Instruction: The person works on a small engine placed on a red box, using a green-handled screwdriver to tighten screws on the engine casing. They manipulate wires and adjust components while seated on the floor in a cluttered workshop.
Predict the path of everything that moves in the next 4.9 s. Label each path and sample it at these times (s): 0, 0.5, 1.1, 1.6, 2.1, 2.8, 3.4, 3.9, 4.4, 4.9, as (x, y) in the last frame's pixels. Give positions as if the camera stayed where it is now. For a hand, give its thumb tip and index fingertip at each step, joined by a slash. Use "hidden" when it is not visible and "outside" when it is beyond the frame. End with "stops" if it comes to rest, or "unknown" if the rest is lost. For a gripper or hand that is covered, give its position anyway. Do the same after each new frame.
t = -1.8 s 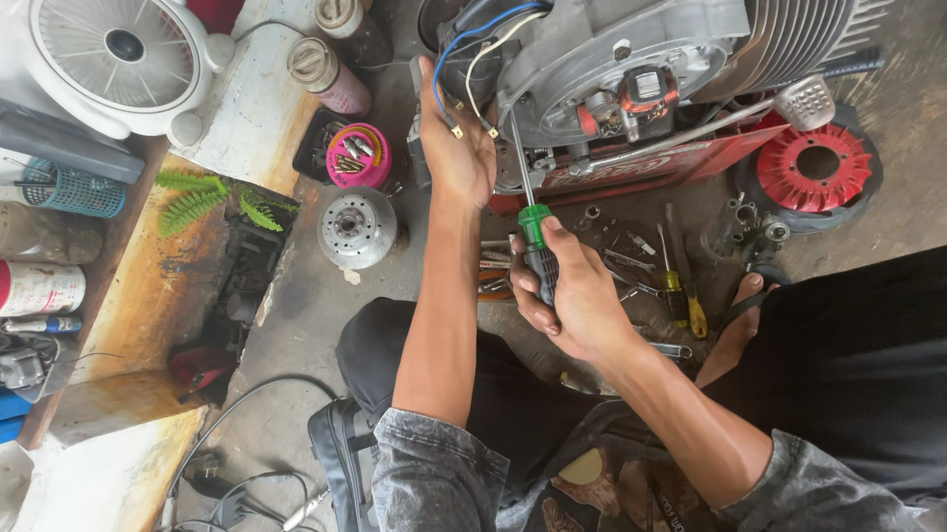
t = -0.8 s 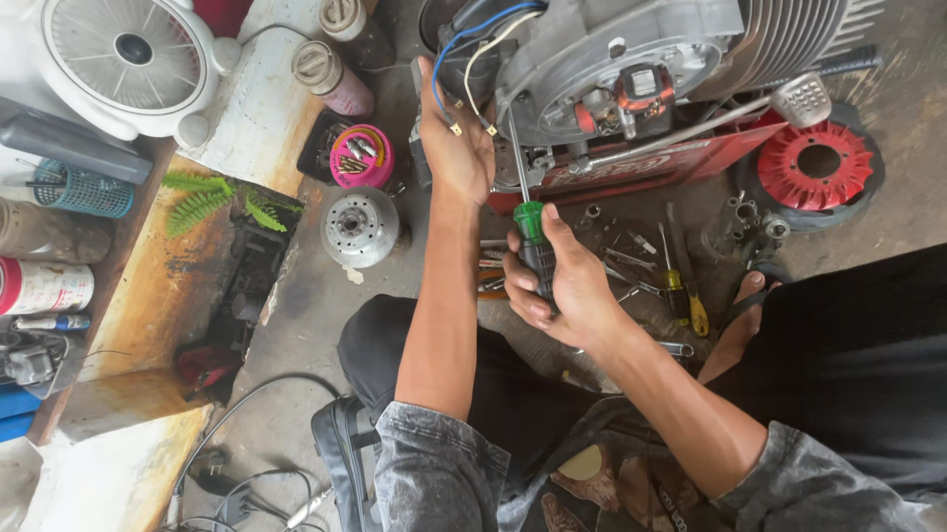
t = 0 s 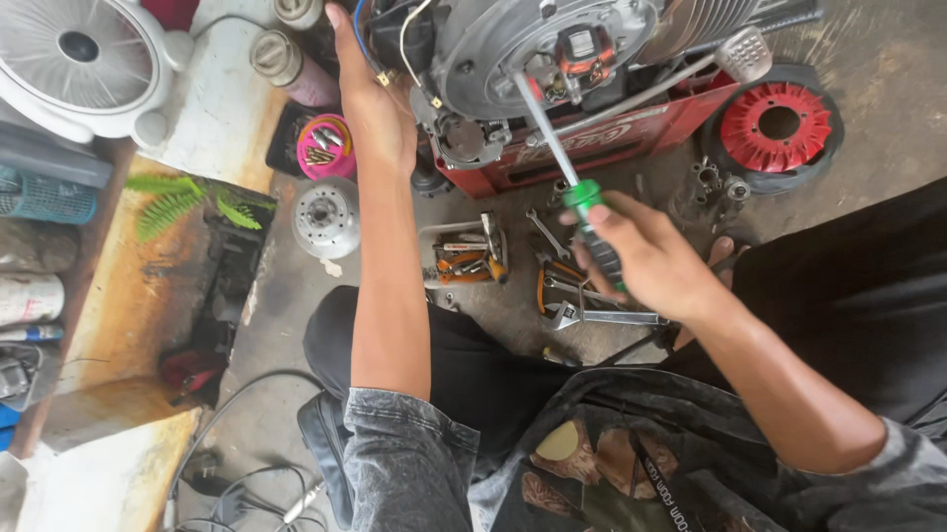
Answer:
green-handled screwdriver: (574, 183) (508, 163) (506, 160) (490, 159) (499, 151) (541, 164) (638, 184) (648, 173) (636, 178) (636, 194)
left hand: (333, 16)/outside outside outside outside outside unknown
right hand: (594, 207)/(565, 221) (522, 177)/(495, 203) (507, 185)/(503, 204) (496, 184)/(484, 210) (510, 168)/(499, 210) (562, 193)/(539, 205) (670, 215)/(666, 186) (677, 203)/(676, 174) (669, 206)/(660, 186) (646, 221)/(645, 201)

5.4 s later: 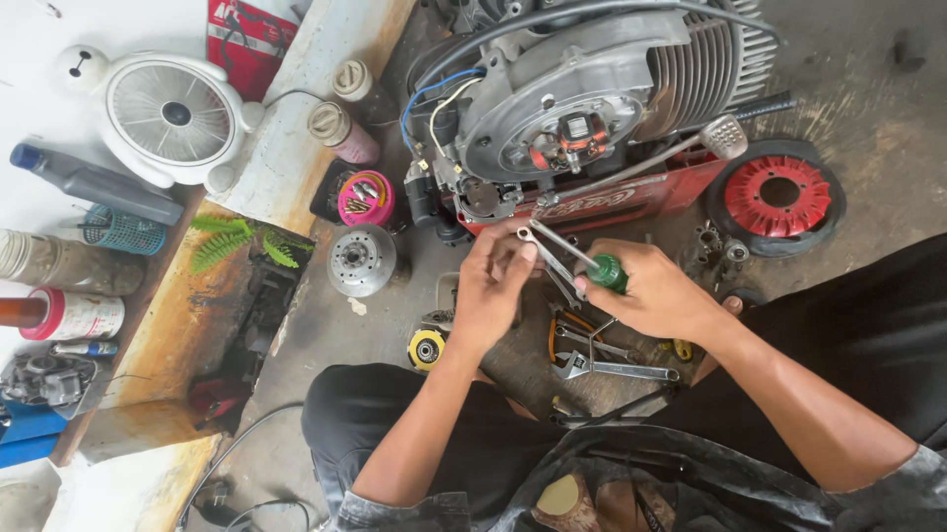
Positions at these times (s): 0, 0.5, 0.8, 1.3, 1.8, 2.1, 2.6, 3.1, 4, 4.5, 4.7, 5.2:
green-handled screwdriver: (586, 260) (571, 235) (547, 252) (543, 237) (536, 239) (532, 242) (524, 230) (515, 213) (508, 210) stops
small silver combination wrench: (547, 257) (352, 170) (313, 48) (424, 19) (447, 25) (454, 30) (469, 42) (457, 43) (449, 49) (456, 19) (455, 29) (447, 29)
left hand: (531, 252)/(534, 231) (389, 187)/(402, 172) (350, 72)/(354, 60) (443, 58)/(442, 64) (452, 58)/(450, 64) (462, 60)/(461, 68) (465, 76)/(475, 75) (461, 57)/(477, 70) (450, 65)/(459, 80) (466, 44)/(469, 73) (461, 49)/(460, 80) (462, 56)/(468, 69)
right hand: (585, 277)/(591, 286) (566, 280)/(564, 247) (555, 292)/(548, 262) (549, 274)/(546, 247) (541, 274)/(539, 248) (537, 276)/(532, 251) (527, 254)/(522, 228) (518, 233)/(514, 206) (511, 253)/(520, 220) (512, 239)/(503, 224) (518, 231)/(500, 217) (516, 228)/(505, 210)

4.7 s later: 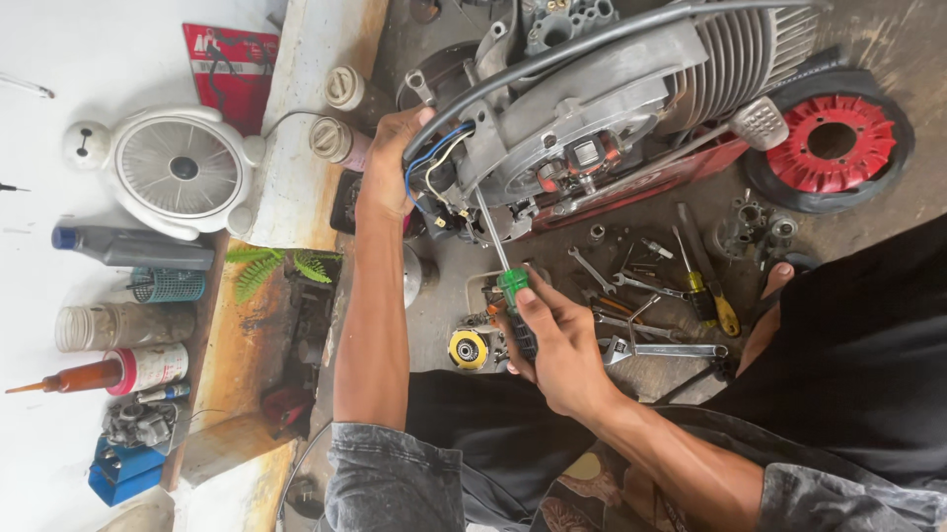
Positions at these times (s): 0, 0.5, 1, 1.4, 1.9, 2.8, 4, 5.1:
small silver combination wrench: (425, 95) (417, 89) (397, 111) (387, 141) (388, 162) (389, 184) hidden hidden
left hand: (435, 116)/(440, 144) (438, 115)/(447, 124) (434, 136)/(434, 136) (434, 159)/(432, 150) (438, 173)/(425, 159) (416, 181)/(418, 164) (442, 185)/(450, 189) (459, 180)/(452, 163)
right hand: (526, 293)/(507, 268) (523, 298)/(510, 268) (537, 296)/(528, 267) stops

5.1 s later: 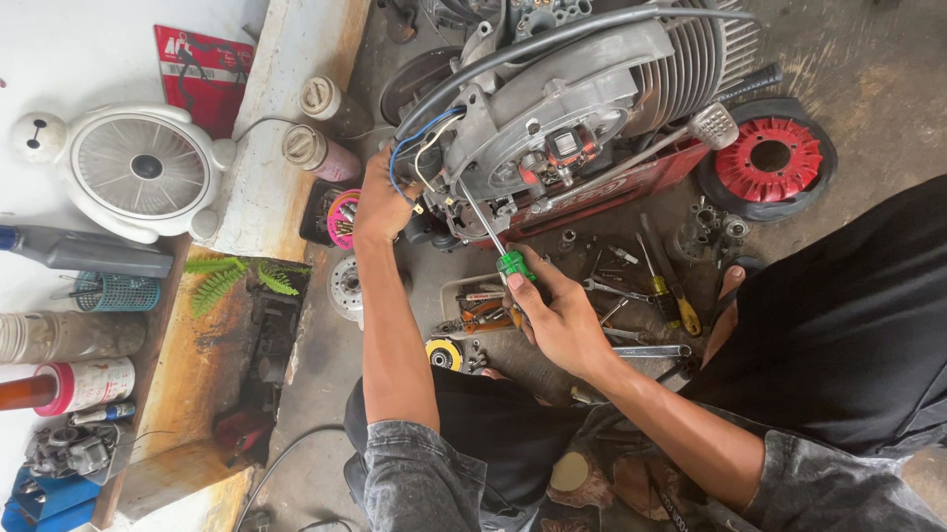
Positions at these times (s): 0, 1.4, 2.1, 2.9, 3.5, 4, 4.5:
left hand: (445, 166)/(439, 150) (430, 172)/(426, 168) (429, 173)/(428, 161) (412, 155)/(423, 139) (389, 156)/(407, 158) (409, 171)/(394, 149) (395, 159)/(398, 147)
right hand: (520, 277)/(510, 249) (522, 276)/(513, 250) (519, 271)/(513, 245) (505, 302)/(512, 230) (497, 296)/(511, 238) (496, 287)/(507, 236) (502, 283)/(501, 248)

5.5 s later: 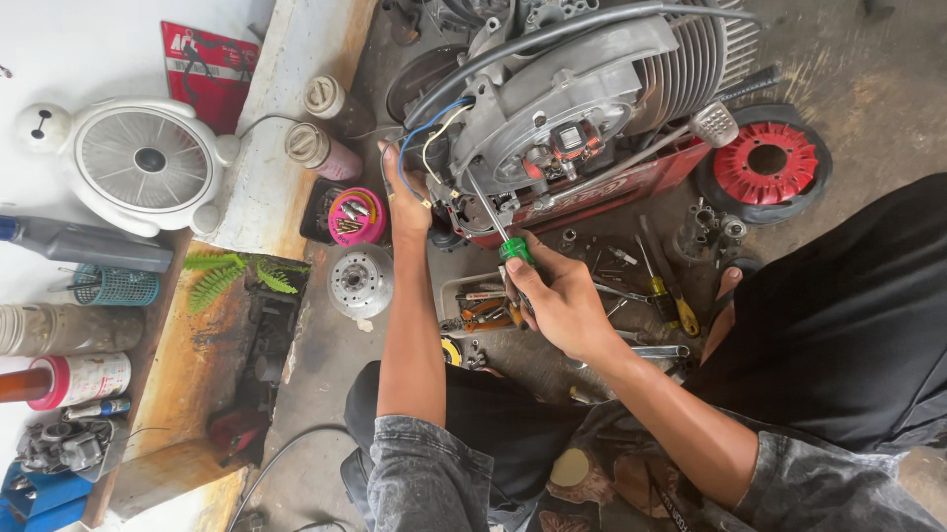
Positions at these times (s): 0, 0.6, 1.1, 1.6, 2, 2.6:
left hand: (393, 150)/(397, 124) (393, 155)/(393, 141) (408, 148)/(387, 128) (391, 131)/(394, 127) (397, 87)/(413, 143) (389, 102)/(453, 106)
right hand: (517, 263)/(506, 238) (512, 263)/(494, 250) (525, 262)/(513, 239) (526, 264)/(515, 240) (521, 263)/(512, 237) (529, 265)/(513, 274)

